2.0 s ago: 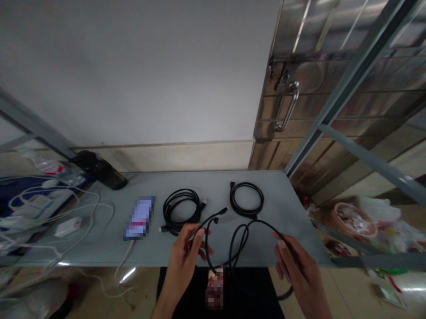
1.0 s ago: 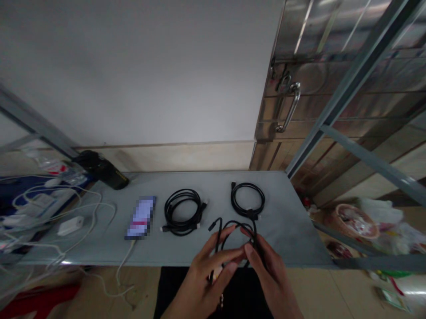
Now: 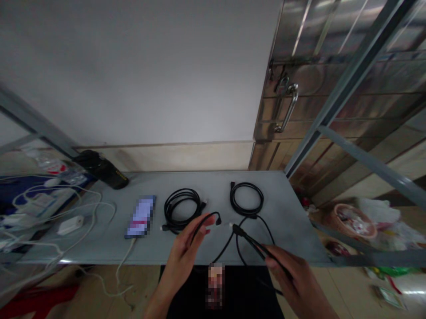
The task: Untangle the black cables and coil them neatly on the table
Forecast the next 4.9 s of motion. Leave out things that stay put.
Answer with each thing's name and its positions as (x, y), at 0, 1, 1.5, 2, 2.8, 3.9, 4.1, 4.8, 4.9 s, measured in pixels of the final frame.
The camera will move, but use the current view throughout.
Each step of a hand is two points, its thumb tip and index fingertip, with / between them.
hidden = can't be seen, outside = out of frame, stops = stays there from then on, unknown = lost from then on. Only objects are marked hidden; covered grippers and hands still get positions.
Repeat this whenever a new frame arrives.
black cable: (241, 235) (239, 235) (237, 245) (242, 250) (254, 244) (264, 245) (263, 253) (251, 254) (251, 252)
left hand: (204, 227)/(209, 214) (131, 214)/(129, 199) (91, 198)/(90, 188) (179, 219)/(185, 199) (198, 237)/(201, 218) (234, 256)/(235, 247) (247, 245)/(243, 243) (226, 235)/(229, 230) (227, 242)/(232, 236)

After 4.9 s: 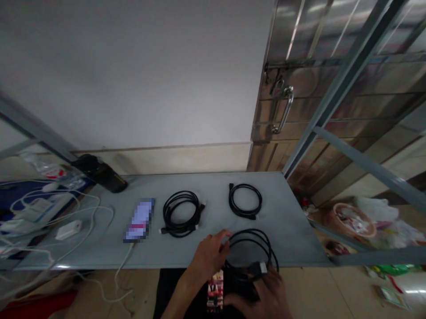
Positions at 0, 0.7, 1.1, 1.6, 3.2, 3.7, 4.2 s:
black cable: (250, 253) (250, 254) (236, 249) (236, 245) (220, 263) (193, 225) (185, 208)
left hand: (227, 244)/(231, 237) (241, 269)/(249, 274) (231, 260)/(238, 264) (238, 249)/(243, 236) (212, 271)/(210, 290) (183, 256)/(191, 261) (185, 224)/(191, 219)
right hand: (230, 298)/(240, 272) (259, 249)/(257, 260) (253, 263)/(261, 225) (241, 242)/(252, 251) (228, 259)/(242, 277) (197, 262)/(206, 251) (194, 222)/(195, 212)

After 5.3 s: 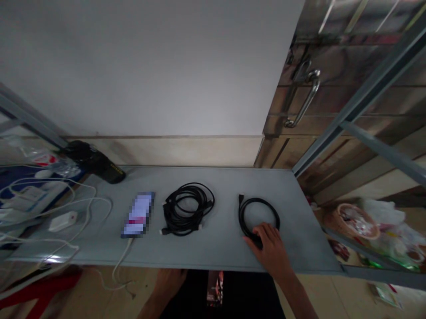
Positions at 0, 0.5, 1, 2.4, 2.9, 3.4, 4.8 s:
black cable: (259, 220) (262, 228) (278, 245) (272, 244) (254, 230) (267, 246) (224, 229)
right hand: (246, 236)/(254, 236) (251, 247)/(257, 248) (270, 270)/(265, 260) unknown

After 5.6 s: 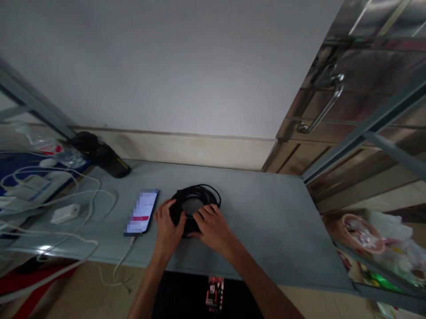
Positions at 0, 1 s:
black cable: (197, 200) (231, 219)
black cable: (188, 211) (226, 224)
black cable: (193, 211) (228, 223)
left hand: (182, 211)/(176, 201) (227, 253)/(227, 240)
right hand: (188, 237)/(194, 219) (231, 247)/(232, 241)

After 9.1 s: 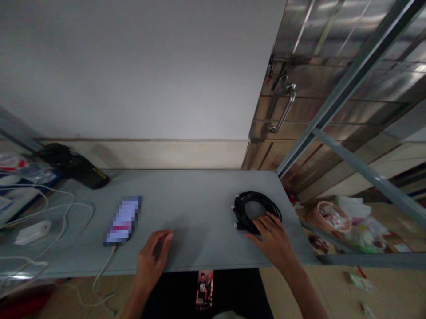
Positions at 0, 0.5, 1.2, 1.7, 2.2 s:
black cable: (258, 214) (258, 211) (258, 211) (277, 201) (282, 202)
right hand: (247, 232)/(251, 223) (249, 224)/(253, 222) (245, 223)/(251, 220) (272, 205)/(270, 215) (279, 204)/(275, 214)

